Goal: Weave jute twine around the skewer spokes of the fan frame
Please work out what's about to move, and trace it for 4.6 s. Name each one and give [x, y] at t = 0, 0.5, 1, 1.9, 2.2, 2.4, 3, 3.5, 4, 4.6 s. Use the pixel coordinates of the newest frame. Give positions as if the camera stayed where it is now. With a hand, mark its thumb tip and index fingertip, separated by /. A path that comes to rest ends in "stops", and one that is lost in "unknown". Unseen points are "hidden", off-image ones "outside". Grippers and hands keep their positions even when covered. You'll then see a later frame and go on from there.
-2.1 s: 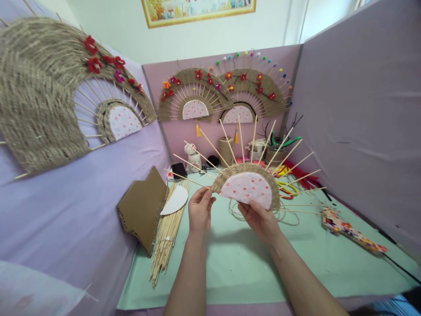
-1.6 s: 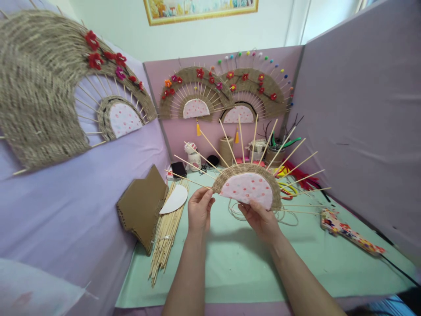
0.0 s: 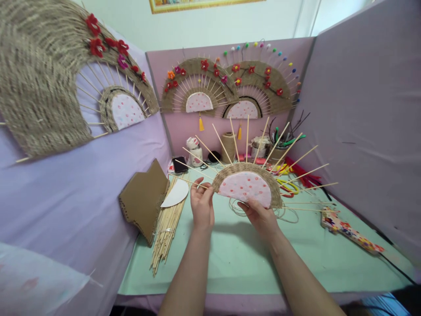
left hand: [212, 187]/[202, 179] [206, 185]/[207, 184] [211, 184]/[208, 186] [210, 189]/[206, 182] [209, 189]/[204, 182] [209, 190]/[204, 182] [209, 192]/[204, 183] [199, 183]/[201, 179] [209, 189]/[202, 180] [207, 188]/[201, 181]

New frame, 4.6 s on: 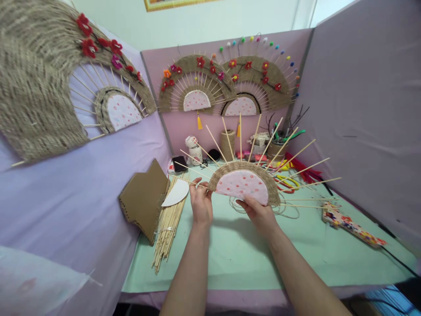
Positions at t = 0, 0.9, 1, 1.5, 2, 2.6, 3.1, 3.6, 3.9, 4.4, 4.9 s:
semicircular fan frame with skewer spokes: [243, 180] [243, 181] [243, 181] [251, 176] [255, 177] [246, 184] [245, 185] [243, 185] [241, 184] [241, 183] [244, 181]
left hand: [206, 186]/[200, 180] [209, 185]/[197, 178] [208, 184]/[197, 178] [194, 182]/[192, 183] [221, 190]/[224, 190] [212, 184]/[221, 181] [207, 185]/[220, 178] [203, 184]/[218, 179] [204, 184]/[216, 180] [194, 183]/[203, 175] [210, 184]/[198, 177]
right hand: [246, 196]/[247, 187] [245, 197]/[246, 187] [245, 197]/[246, 187] [254, 193]/[257, 185] [259, 193]/[259, 186] [250, 199]/[252, 186] [249, 199]/[253, 188] [247, 199]/[250, 190] [246, 199]/[249, 186] [246, 198]/[248, 189] [247, 196]/[249, 188]

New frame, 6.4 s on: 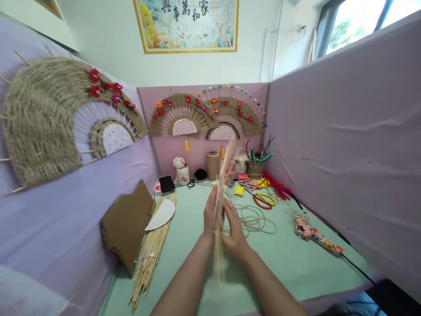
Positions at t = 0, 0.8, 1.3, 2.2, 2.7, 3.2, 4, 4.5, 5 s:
semicircular fan frame with skewer spokes: [220, 200] [217, 191] [219, 193] [231, 185] [230, 187] [226, 190] [220, 190] stops
left hand: [223, 201]/[217, 188] [222, 201]/[220, 198] [225, 203]/[223, 197] [207, 198]/[208, 199] [206, 196]/[205, 197] [203, 195]/[204, 190] [194, 195]/[197, 187] [193, 195]/[198, 187] [213, 198]/[213, 192]
right hand: [212, 232]/[221, 201] [243, 202]/[241, 205] [245, 202]/[241, 203] [241, 190]/[242, 187] [239, 192]/[239, 188] [234, 195]/[235, 190] [247, 188]/[238, 186] stops

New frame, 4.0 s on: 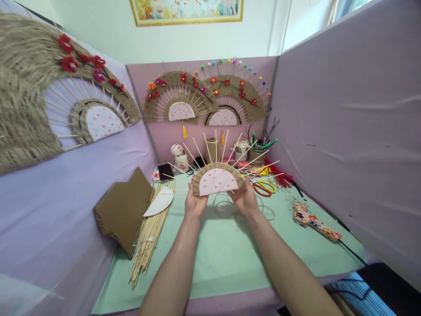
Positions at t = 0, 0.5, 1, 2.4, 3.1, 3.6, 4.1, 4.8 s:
semicircular fan frame with skewer spokes: [218, 177] [217, 178] [218, 177] [207, 175] [201, 174] [207, 175] [209, 187] [219, 213]
loose length of jute twine: [232, 207] [232, 207] [232, 207] [232, 207] [252, 205] [253, 205] [255, 204] [256, 207]
left hand: [190, 182]/[194, 175] [189, 182]/[194, 174] [209, 186]/[209, 179] [201, 183]/[201, 178] [193, 181]/[195, 179] [199, 183]/[201, 178] [203, 192]/[204, 190] [209, 220]/[215, 222]
right hand: [246, 175]/[236, 174] [243, 177]/[236, 174] [246, 176]/[236, 172] [226, 187]/[229, 181] [231, 206]/[232, 196] unknown

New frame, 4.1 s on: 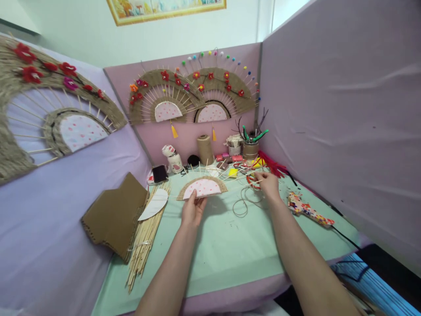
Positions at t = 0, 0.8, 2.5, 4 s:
semicircular fan frame with skewer spokes: [201, 185] [218, 208] stops
left hand: [195, 191]/[195, 189] [201, 219]/[208, 221] [298, 305]/[291, 305] [211, 224]/[207, 210]

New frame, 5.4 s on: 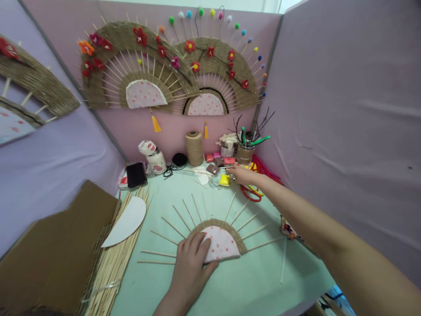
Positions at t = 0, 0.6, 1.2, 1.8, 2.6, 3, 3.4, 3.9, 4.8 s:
clear plastic ruler: [214, 183] [214, 183] [214, 183] [214, 183] [213, 182] [205, 210] [180, 243] [181, 220] [184, 207]
left hand: [212, 259]/[211, 242] [213, 256]/[211, 238] [214, 256]/[211, 238] [215, 258]/[210, 239] [215, 257]/[208, 238] [199, 245]/[201, 232] [180, 244]/[178, 243] [181, 220]/[180, 219] [187, 211]/[186, 210]
right hand: [235, 181]/[230, 176] [240, 161]/[237, 161] [232, 173]/[232, 173] unknown

